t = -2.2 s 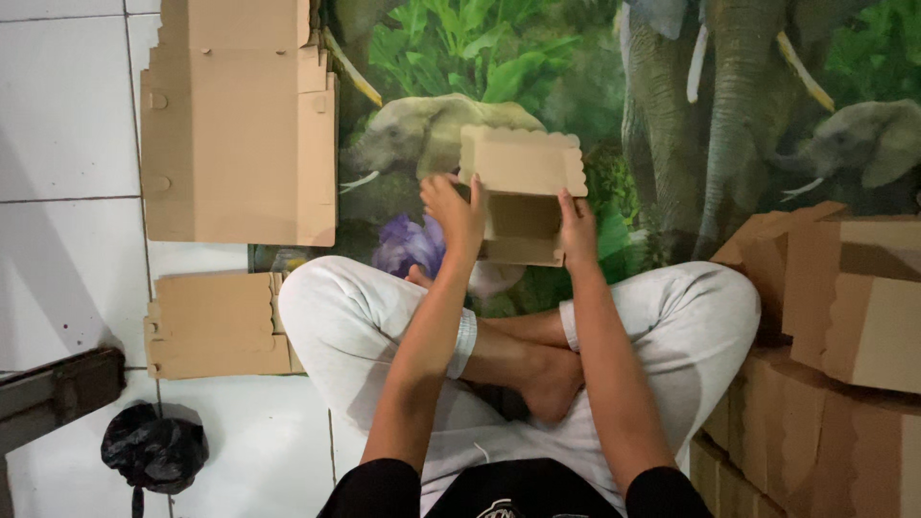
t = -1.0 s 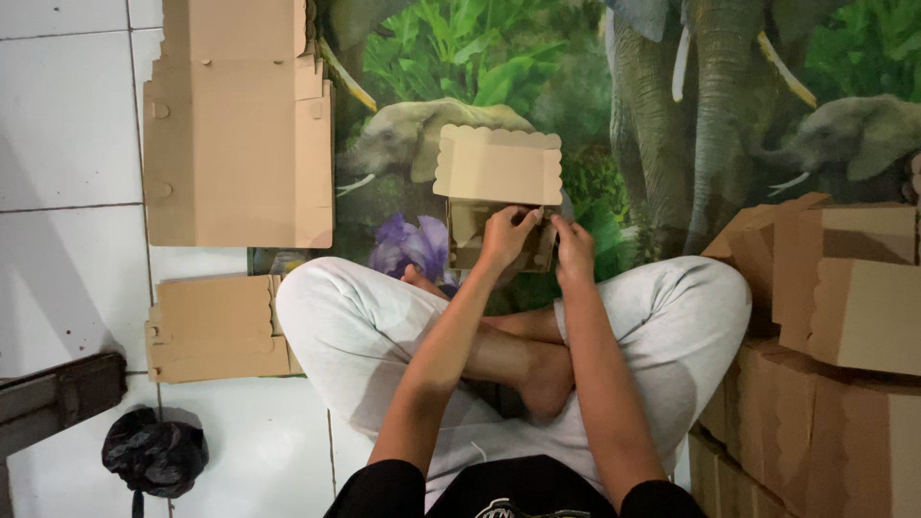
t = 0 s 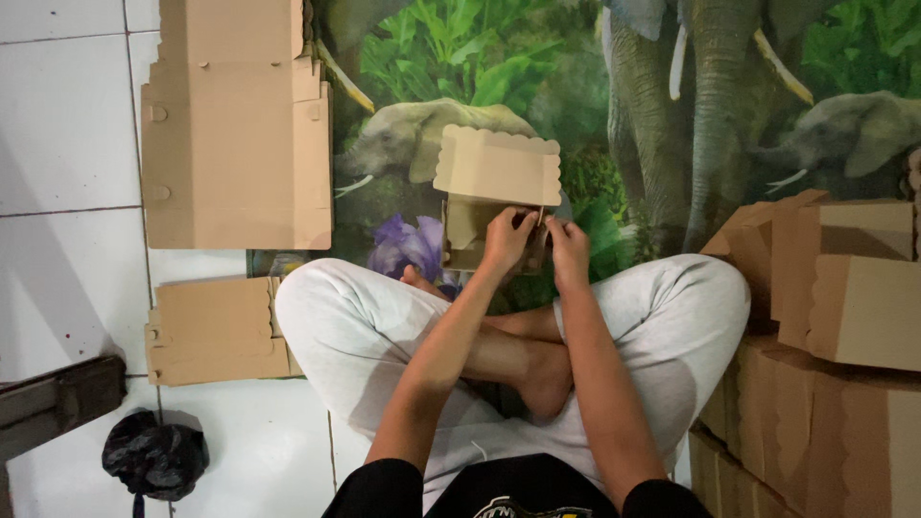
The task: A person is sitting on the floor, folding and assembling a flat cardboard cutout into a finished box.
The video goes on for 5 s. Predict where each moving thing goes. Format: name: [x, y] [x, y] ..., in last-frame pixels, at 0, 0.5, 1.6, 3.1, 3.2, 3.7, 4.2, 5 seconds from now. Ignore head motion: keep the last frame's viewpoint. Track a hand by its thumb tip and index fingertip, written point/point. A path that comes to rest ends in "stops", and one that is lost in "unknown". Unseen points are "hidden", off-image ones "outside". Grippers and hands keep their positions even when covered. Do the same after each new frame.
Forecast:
small scalloped-lid cardboard box: [497, 200] [496, 198] [497, 200] [508, 208] [509, 209] [511, 202] [519, 215] [500, 228]
left hand: [533, 214]/[522, 219] [527, 213]/[520, 218] [444, 222]/[441, 224] [466, 225]/[452, 202] [470, 223]/[451, 201] [450, 166]/[449, 160] [481, 169]/[467, 153] [574, 188]/[559, 191]
right hand: [546, 221]/[546, 232] [546, 215]/[547, 223] [451, 209]/[453, 213] [478, 225]/[487, 234] [477, 225]/[484, 223] [567, 163]/[573, 154] [585, 188]/[592, 162] [583, 191]/[574, 198]

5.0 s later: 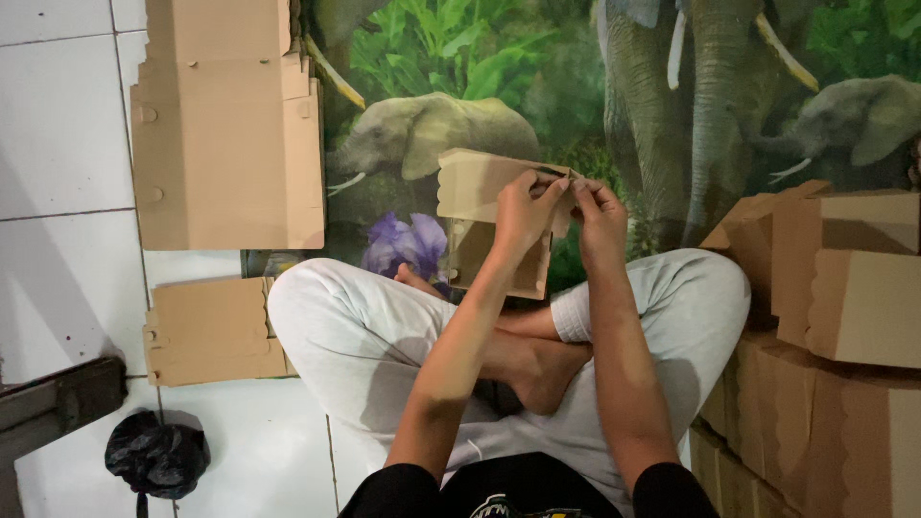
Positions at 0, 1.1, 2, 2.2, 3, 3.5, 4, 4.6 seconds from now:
small scalloped-lid cardboard box: [494, 222] [493, 222] [497, 231] [506, 232] stops
left hand: [567, 180]/[554, 184] [561, 180]/[555, 181] [431, 183]/[432, 157] [437, 191]/[450, 179] [457, 188]/[454, 188] [457, 193]/[457, 191] [457, 196]/[456, 194] [460, 199]/[459, 199]
right hand: [576, 183]/[568, 191] [570, 186]/[568, 189] [546, 171]/[569, 136] [470, 192]/[476, 191] [467, 194]/[470, 196] [469, 201]/[469, 201] stops

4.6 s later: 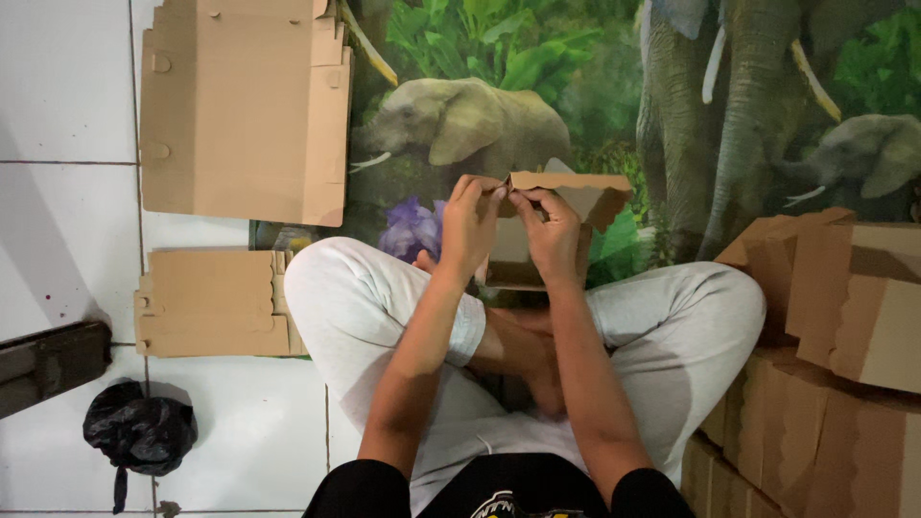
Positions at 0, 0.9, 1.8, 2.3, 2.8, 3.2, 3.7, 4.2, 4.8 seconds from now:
small scalloped-lid cardboard box: [550, 230] [554, 230] [551, 209] [543, 208] [538, 208] [534, 205] [707, 147] [736, 170] [736, 170]
left hand: [504, 191]/[502, 191] [519, 198]/[515, 168] [498, 214]/[499, 185] [498, 221]/[483, 207] [493, 220]/[481, 204] [493, 221]/[489, 202] [495, 219]/[492, 198] [516, 225]/[518, 205] [355, 153]/[351, 159]
right hand: [517, 193]/[517, 197] [526, 193]/[520, 197] [627, 219]/[619, 183] [586, 244]/[608, 217] [576, 247]/[597, 225] [571, 226]/[580, 227] [723, 190]/[712, 192] [687, 208]/[721, 215] [356, 215]/[343, 181]

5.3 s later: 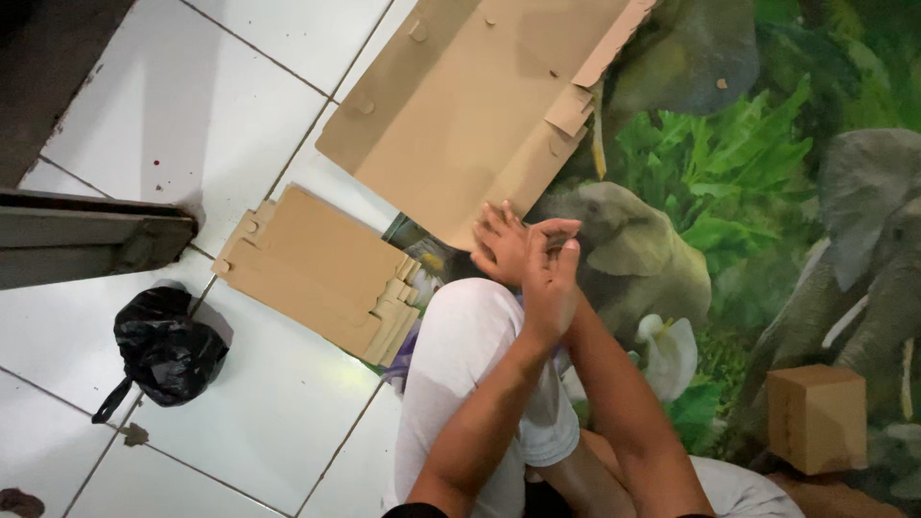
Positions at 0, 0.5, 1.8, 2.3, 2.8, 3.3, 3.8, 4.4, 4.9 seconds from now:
flat scalloped cardboard cutout: [497, 79] [558, 54] [698, 256] [705, 260] [700, 249] [696, 240] [692, 250] [706, 244] [748, 282]
left hand: [571, 240]/[574, 227] [521, 228]/[497, 213] [622, 346]/[608, 300] [630, 332]/[630, 297] [651, 312]/[656, 274] [679, 273]/[681, 234] [674, 307]/[664, 268] [680, 321]/[687, 305] [670, 305]/[671, 310]
right hand: [473, 252]/[476, 224] [703, 167]/[696, 143] [623, 383]/[657, 368] [656, 359]/[705, 389] [661, 320]/[702, 308] [680, 279]/[727, 267] [663, 324]/[695, 306] [678, 398]/[692, 376] [750, 431]/[753, 415]

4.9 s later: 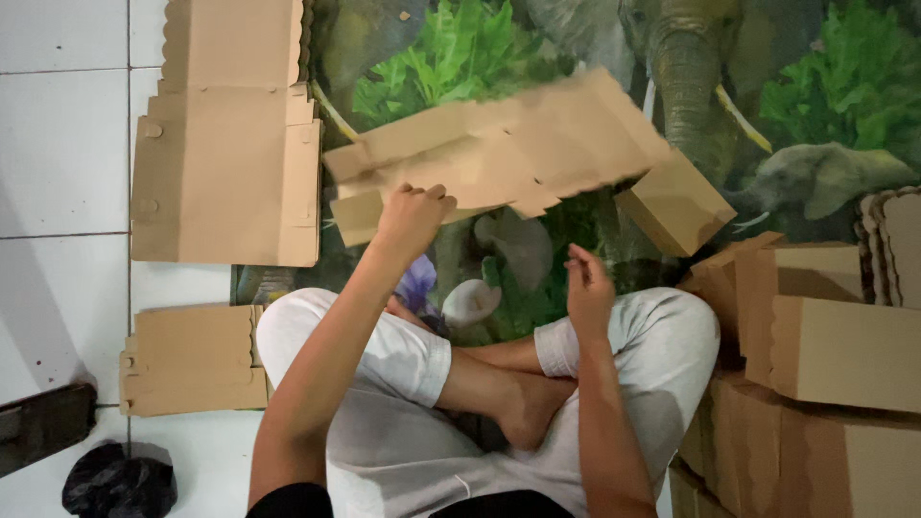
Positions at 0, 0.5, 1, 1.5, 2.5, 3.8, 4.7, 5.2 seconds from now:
flat scalloped cardboard cutout: [497, 151] [432, 161] [429, 148] [477, 137] [480, 144] [493, 230] [492, 226] [495, 217]
left hand: [433, 212]/[442, 214] [381, 189]/[320, 171] [436, 265]/[409, 229] [467, 241]/[440, 211] [484, 263]/[445, 244] [429, 246]/[410, 236] [477, 279]/[459, 250] [448, 252]/[440, 226]
right hand: [576, 264]/[572, 250] [597, 240]/[596, 246] [529, 239]/[537, 223] [487, 257]/[518, 221] [492, 261]/[524, 231] [558, 255]/[574, 243] [521, 283]/[534, 262] [542, 266]/[546, 251]

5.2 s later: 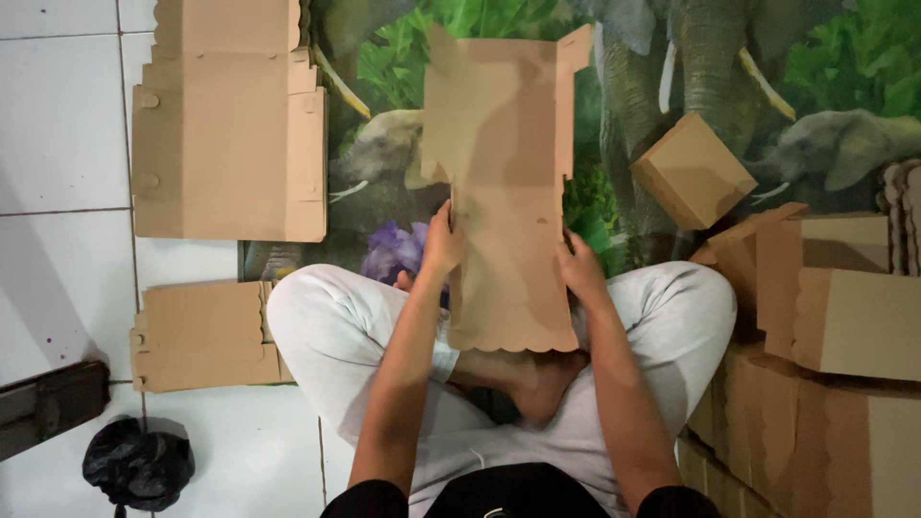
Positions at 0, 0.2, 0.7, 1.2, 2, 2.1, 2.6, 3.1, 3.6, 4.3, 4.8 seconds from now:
flat scalloped cardboard cutout: [507, 190] [494, 173] [442, 160] [430, 166] [430, 156] [429, 157] [424, 161] [424, 162] [429, 163] [461, 174] [489, 180]
left hand: [457, 227]/[449, 200] [439, 162]/[443, 166] [482, 185]/[484, 158] [502, 254]/[506, 206] [547, 121]/[544, 84] [543, 114]/[547, 80] [518, 108]/[510, 94] [509, 107]/[515, 102] [509, 195]/[489, 169] [490, 227]/[490, 202] [501, 152]/[497, 121]
right hand: [555, 240]/[559, 226] [569, 220]/[568, 227] [598, 212]/[611, 218] [521, 235]/[537, 212] [543, 211]/[547, 180] [538, 210]/[545, 176] [533, 218]/[541, 181] [507, 203]/[527, 186] [514, 187]/[540, 159] [558, 224]/[573, 207] [586, 225]/[598, 201]

